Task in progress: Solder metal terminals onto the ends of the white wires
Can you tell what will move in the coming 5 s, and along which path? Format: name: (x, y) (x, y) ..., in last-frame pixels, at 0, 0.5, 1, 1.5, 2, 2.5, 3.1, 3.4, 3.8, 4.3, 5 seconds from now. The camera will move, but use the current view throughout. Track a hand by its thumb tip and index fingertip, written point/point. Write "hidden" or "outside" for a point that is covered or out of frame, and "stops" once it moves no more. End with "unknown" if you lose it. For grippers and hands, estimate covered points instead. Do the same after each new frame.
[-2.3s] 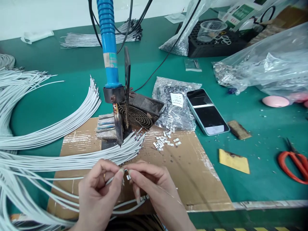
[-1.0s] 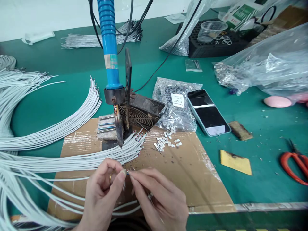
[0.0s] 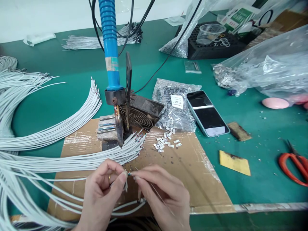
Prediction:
white wire: (114, 181) (114, 183) (115, 181) (113, 173) (108, 162) (107, 158) stops
small metal terminal: (133, 176) (138, 172) (134, 173) (133, 164) (126, 150) (125, 148) stops
thin solder wire: (159, 195) (169, 189) (166, 189) (148, 163) (149, 174) (150, 172) stops
left hand: (129, 169)/(124, 179) (130, 173)/(127, 179) (132, 171)/(128, 178) (128, 164)/(125, 170) (119, 151)/(119, 156) (118, 147)/(118, 151) (117, 146)/(117, 152) (117, 146)/(117, 152) (118, 147)/(116, 153) (119, 147)/(117, 153) (121, 150)/(118, 154)
right hand: (136, 176)/(130, 171) (139, 168)/(137, 170) (134, 170)/(131, 166) (154, 160)/(142, 152) (139, 158)/(140, 171) (136, 155)/(138, 164) (136, 154)/(138, 164) (136, 154)/(138, 165) (135, 154)/(136, 164) (135, 156)/(137, 166) (134, 153)/(136, 163)

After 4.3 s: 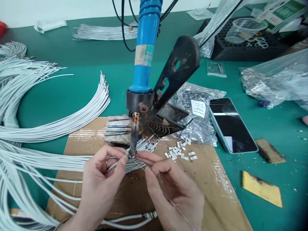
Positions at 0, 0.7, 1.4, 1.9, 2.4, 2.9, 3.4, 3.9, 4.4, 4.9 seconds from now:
right hand: (147, 168)/(149, 182) (146, 164)/(148, 178) (145, 165)/(148, 178) (145, 165)/(148, 178) (144, 166)/(147, 179) (145, 165)/(148, 178) (145, 165)/(147, 178) (144, 163)/(146, 177) (144, 164)/(146, 177) (143, 164)/(144, 176)

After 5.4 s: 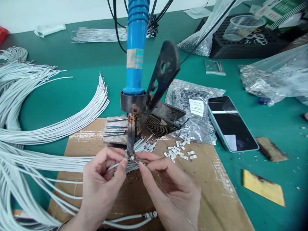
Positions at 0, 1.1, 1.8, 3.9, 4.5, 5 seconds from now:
white wire: (113, 167) (112, 167) (113, 166) (135, 213) stops
white wire: hidden hidden hidden outside (111, 189) (115, 195)
small metal terminal: (133, 158) (132, 158) (133, 158) (151, 186) (151, 186) hidden
small metal terminal: hidden hidden hidden (188, 155) (170, 180) (145, 189)
thin solder wire: (164, 190) (163, 191) (163, 191) (243, 211) (212, 211) (185, 225)
left hand: (129, 159)/(126, 164) (128, 160)/(124, 165) (129, 157)/(125, 164) outside (127, 179)/(126, 182) (133, 188)/(131, 193)
right hand: (141, 164)/(142, 176) (140, 164)/(140, 176) (140, 164)/(141, 175) (193, 154)/(194, 157) (169, 179)/(172, 175) (145, 188)/(140, 184)

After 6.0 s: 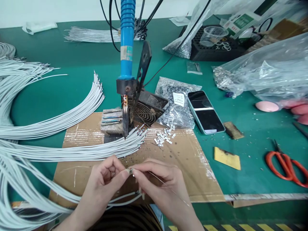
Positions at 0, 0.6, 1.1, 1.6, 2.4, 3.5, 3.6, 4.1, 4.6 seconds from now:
white wire: (117, 176) (114, 173) (110, 173) (111, 173) (113, 172) (107, 154) (108, 152) (111, 151) (111, 152)
small metal terminal: (132, 171) (129, 164) (139, 165) (134, 165) (131, 167) (127, 147) (127, 145) stops
thin solder wire: (167, 185) (158, 200) (172, 177) (167, 177) (167, 180) (154, 172) (151, 168) stops
left hand: (131, 165)/(122, 181) (128, 162)/(126, 167) (128, 164)/(123, 168) (130, 166)/(125, 169) (130, 168)/(127, 173) (123, 149)/(119, 153) (123, 148)/(120, 151) (125, 146)/(122, 149) (122, 148)/(122, 152)
right hand: (131, 171)/(126, 173) (131, 169)/(123, 169) (138, 161)/(134, 163) (134, 161)/(133, 163) (132, 164)/(129, 162) (144, 152)/(143, 164) (139, 152)/(139, 162) (137, 150)/(138, 158) (136, 150)/(137, 159)

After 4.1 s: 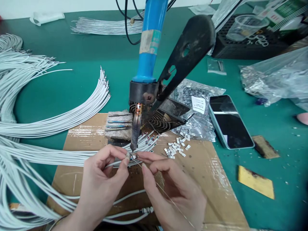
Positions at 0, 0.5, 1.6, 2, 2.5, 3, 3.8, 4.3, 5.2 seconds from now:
white wire: (115, 164) (115, 165) (114, 156) stops
thin solder wire: (164, 191) (164, 191) (166, 184) stops
left hand: (131, 159)/(127, 163) (127, 160)/(128, 165) (131, 149)/(127, 154) (132, 149)/(127, 155) (131, 151)/(127, 155) (131, 149)/(126, 155) (132, 151)/(127, 156) stops
right hand: (145, 165)/(147, 178) (144, 165)/(146, 178) (145, 158)/(147, 170) (145, 159)/(148, 171) (144, 159)/(146, 170) (144, 158)/(146, 168) stops

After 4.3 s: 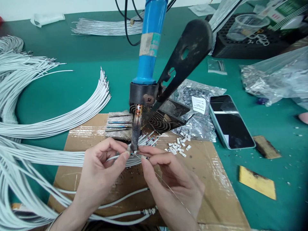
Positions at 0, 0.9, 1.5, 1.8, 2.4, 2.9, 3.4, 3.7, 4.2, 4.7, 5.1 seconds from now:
right hand: (144, 158)/(145, 169) (144, 158)/(145, 169) (143, 158)/(144, 167) (143, 159)/(144, 168) (142, 158)/(143, 166) (142, 159)/(142, 167) (141, 158)/(141, 166) (141, 157)/(140, 165) stops

